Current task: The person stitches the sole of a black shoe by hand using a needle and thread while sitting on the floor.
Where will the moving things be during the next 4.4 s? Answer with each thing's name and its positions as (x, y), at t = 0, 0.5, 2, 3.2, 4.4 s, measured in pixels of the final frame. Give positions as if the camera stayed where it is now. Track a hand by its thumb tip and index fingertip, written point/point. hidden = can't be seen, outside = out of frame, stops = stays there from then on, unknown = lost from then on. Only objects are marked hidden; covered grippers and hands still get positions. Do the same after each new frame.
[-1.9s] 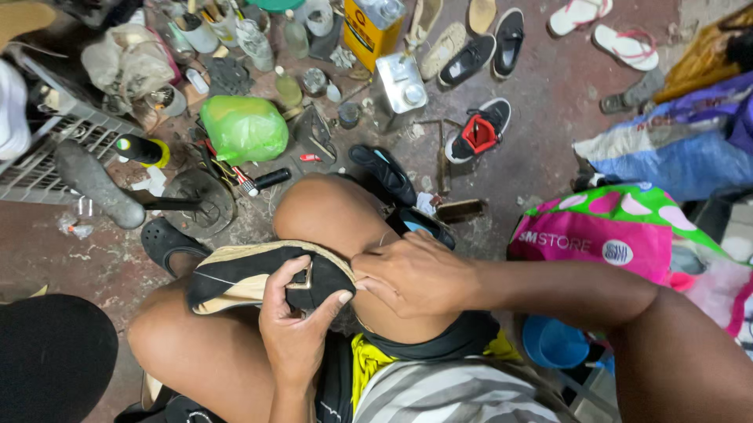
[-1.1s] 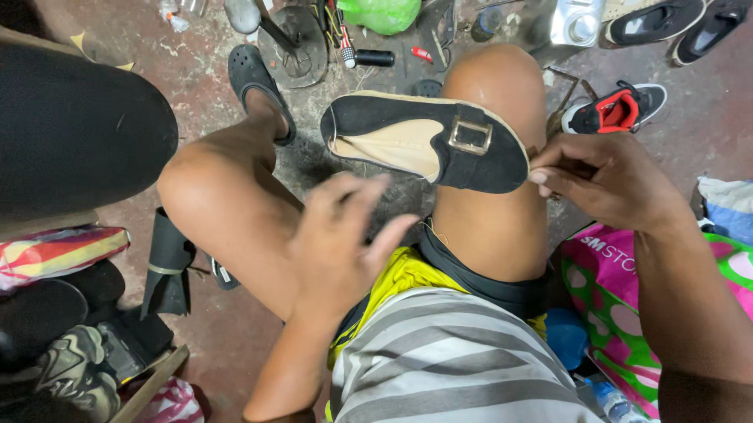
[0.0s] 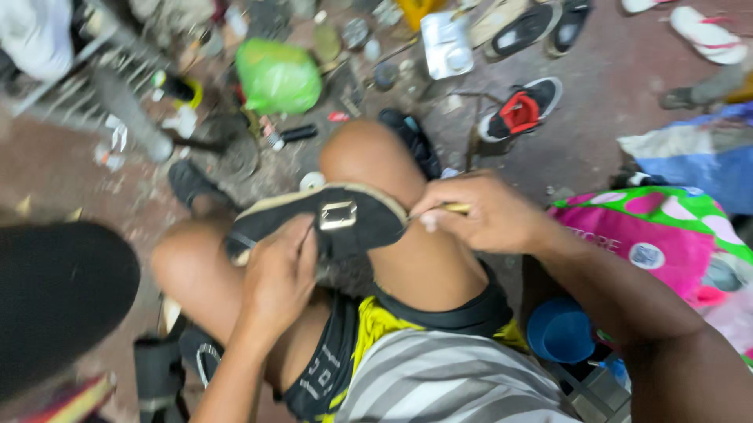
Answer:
wooden-handled stitching awl: (452, 208) hidden hidden hidden (407, 223)
white thread: hidden hidden (420, 186) hidden (246, 229)
left hand: (308, 228)/(310, 223) (322, 242)/(319, 258) (334, 240)/(336, 250) (326, 237)/(331, 235) (319, 228)/(328, 230)
right hand: (425, 219)/(416, 212) (420, 232)/(414, 226) (399, 239)/(407, 228) (394, 241)/(406, 222) (425, 225)/(407, 225)

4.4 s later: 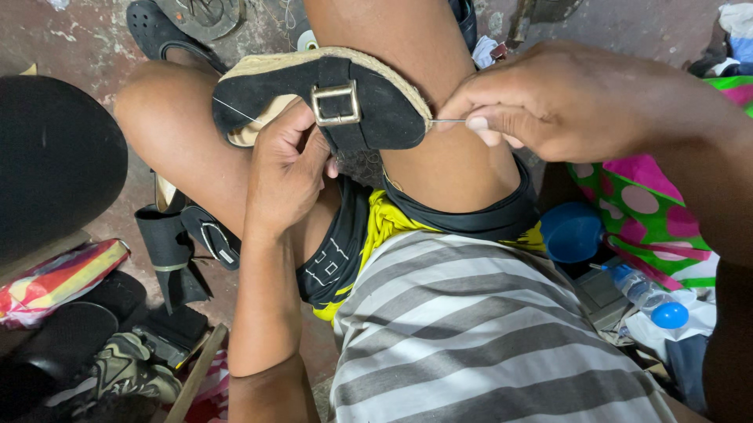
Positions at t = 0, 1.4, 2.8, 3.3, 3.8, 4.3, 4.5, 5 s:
black wedge shoe with buckle: (313, 96) (318, 94) (318, 106) (314, 106) (320, 120) (359, 101) (337, 128) (338, 128)
wooden-handled stitching awl: (456, 120) hidden hidden hidden (467, 171) (494, 105) (480, 102) (471, 101)
white thread: (235, 110) (456, 126) (446, 176) (444, 171) (444, 167) (310, 123) (270, 168) (235, 205)
left hand: (337, 118)/(349, 120) (440, 140)/(435, 124) (474, 187)/(448, 86) (471, 167)/(424, 62) (287, 157)/(274, 126) (291, 124)/(283, 119) (240, 187)/(241, 189) (199, 237)/(179, 232)
right hand: (483, 124)/(454, 121) (469, 168)/(466, 156) (523, 93)/(511, 93) (494, 163)/(484, 148) (412, 211)/(436, 124) (439, 120)/(453, 74) (422, 128)/(435, 71) (416, 130)/(424, 75)

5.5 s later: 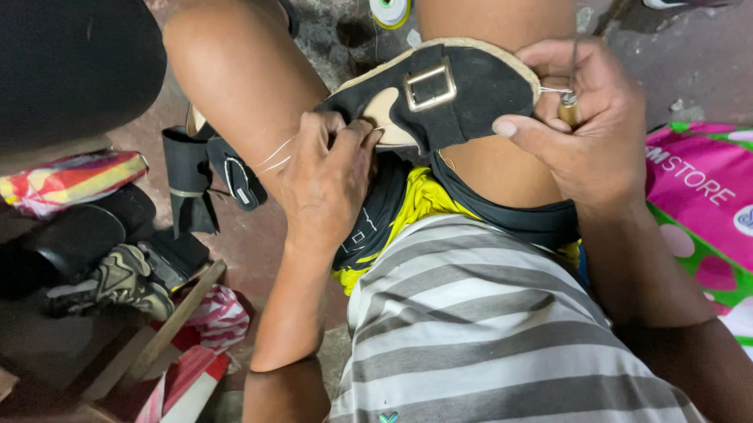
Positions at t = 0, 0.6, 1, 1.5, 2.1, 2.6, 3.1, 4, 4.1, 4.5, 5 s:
black wedge shoe with buckle: (412, 96) (409, 97) (433, 94) (416, 99) (425, 104) (408, 102) (396, 92) (399, 97) stops
wooden-handled stitching awl: (568, 106) (595, 138) (570, 118) (608, 102) (597, 92) (648, 101) (516, 132) (506, 139) (506, 133) (508, 135) (507, 140)
white thread: (275, 157) (263, 161) (338, 148) (285, 154) (292, 159) (576, 109) hidden hidden hidden hidden hidden
left hand: (380, 139)/(368, 120) (360, 136)/(348, 146) (337, 125)/(349, 154) (392, 140)/(367, 156) (376, 145)/(382, 131) (458, 143)/(453, 121) (447, 143)/(440, 120) (453, 150)/(446, 124) (453, 151)/(446, 125) (456, 152)/(451, 125) (458, 152)/(452, 128)
right hand: (501, 127)/(529, 69) (545, 180)/(598, 50) (502, 148)/(542, 79) (589, 95)/(567, 119) (566, 76)/(566, 112) (692, 66)/(636, 74) (552, 152)/(538, 125) (553, 160)/(518, 129) (556, 160)/(521, 128) (564, 161)/(517, 128) (571, 174)/(523, 131)

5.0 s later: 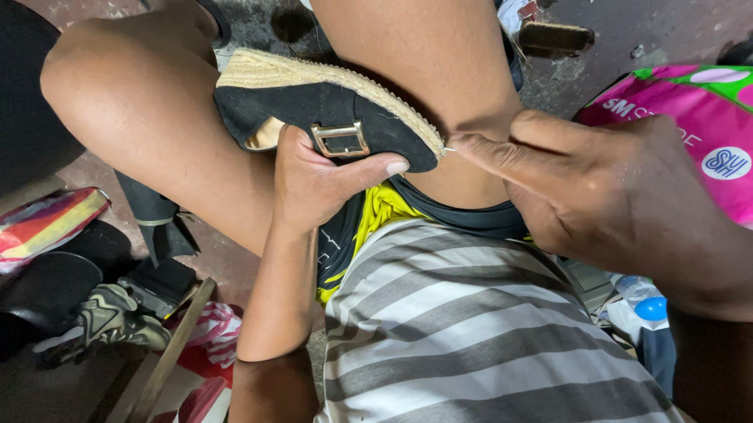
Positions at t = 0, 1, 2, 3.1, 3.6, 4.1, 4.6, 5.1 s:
black wedge shoe with buckle: (327, 110) (322, 115) (349, 106) (356, 90) (321, 109) (331, 110) (325, 113) (319, 112)
wooden-handled stitching awl: (452, 149) hidden (553, 107) (572, 85) (553, 98) (559, 106) (560, 107) (548, 111)
white thread: hidden hidden (264, 198) (350, 181) (498, 130) (302, 175) (314, 187) hidden
left hand: (403, 164)/(393, 138) (423, 167)/(399, 140) (135, 222)/(137, 224) (308, 222)/(307, 218) (313, 169)/(299, 132) (238, 165)/(245, 149) (287, 213)/(274, 202) (309, 137)/(318, 119)
right hand: (528, 178)/(466, 139) (502, 168)/(469, 143) (505, 123)/(502, 112) (523, 99)/(514, 99) (511, 118)/(496, 104) (516, 125)/(501, 112) (510, 123)/(498, 111) (497, 127)/(488, 116)

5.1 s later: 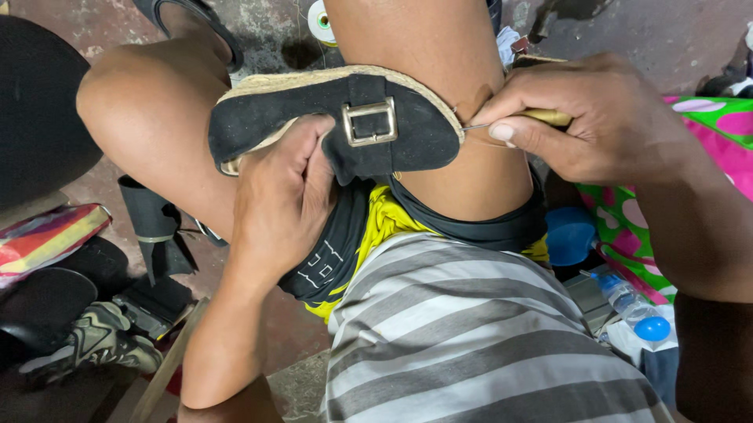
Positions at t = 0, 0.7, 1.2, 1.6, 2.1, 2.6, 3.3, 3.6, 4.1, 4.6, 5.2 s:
black wedge shoe with buckle: (334, 118) (335, 110) (338, 114) (341, 114) (342, 114) (342, 118) (341, 117) (346, 113) stops
wooden-handled stitching awl: (537, 116) (503, 135) (464, 140) (478, 136) (496, 132) (514, 127) (502, 128) (513, 138) (532, 155) (618, 156) (655, 157)
white thread: hidden hidden hidden hidden hidden (485, 135) (479, 140) (482, 141) (449, 150) (485, 189) (485, 172)
left hand: (324, 141)/(332, 126) (357, 149)/(354, 167) (367, 145)/(350, 170) (363, 146)/(353, 168) (361, 156)/(351, 161) (364, 156)/(349, 167) (329, 153)/(325, 133) (431, 189)/(410, 157) (441, 144)/(441, 134) (491, 202)/(500, 102) (502, 200)/(466, 74)
right hand: (492, 131)/(484, 123) (477, 151)/(473, 134) (477, 149)/(483, 139) (461, 156)/(472, 146) (474, 155)/(485, 131) (471, 161)/(518, 121) (513, 141)/(558, 125) (496, 165)/(547, 150) (460, 203)/(480, 157) (541, 172)/(558, 178) (546, 175)/(574, 181)

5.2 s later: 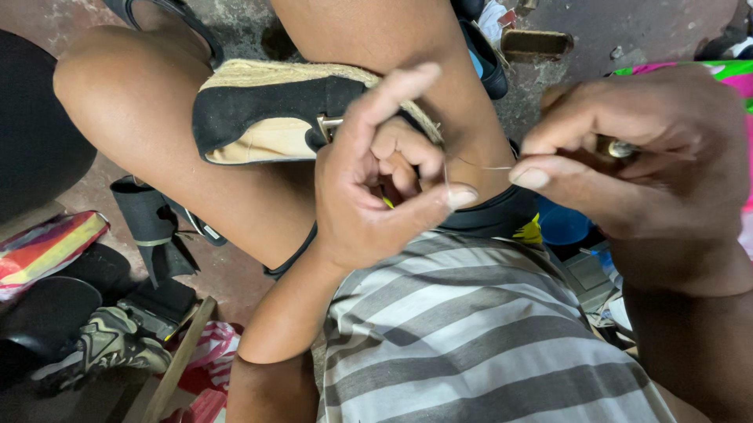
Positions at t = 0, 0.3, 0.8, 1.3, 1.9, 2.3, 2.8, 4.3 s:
black wedge shoe with buckle: (311, 115) (305, 119) (303, 122) (312, 113) (309, 121) (316, 124) (329, 114) (313, 110)
wooden-handled stitching awl: (619, 148) (578, 157) (542, 145) (523, 138) (591, 154) (477, 148) (492, 127) (465, 147)
white thread: (461, 167) (453, 185) (449, 161) (449, 179) (494, 147) (452, 145) (204, 178) (194, 179)
left hand: (475, 196)/(430, 70) (490, 222)/(439, 76) (503, 231)/(430, 71) (489, 199)/(427, 58) (389, 215)/(353, 170) (350, 173)/(313, 155) (118, 214)/(128, 215) (311, 141)/(284, 170)
right hand: (513, 171)/(540, 176) (479, 185)/(490, 170) (552, 84)/(552, 65) (521, 136)/(514, 91) (620, 158)/(580, 103) (416, 179)/(438, 106) (428, 155)/(446, 92) (413, 195)/(454, 76)

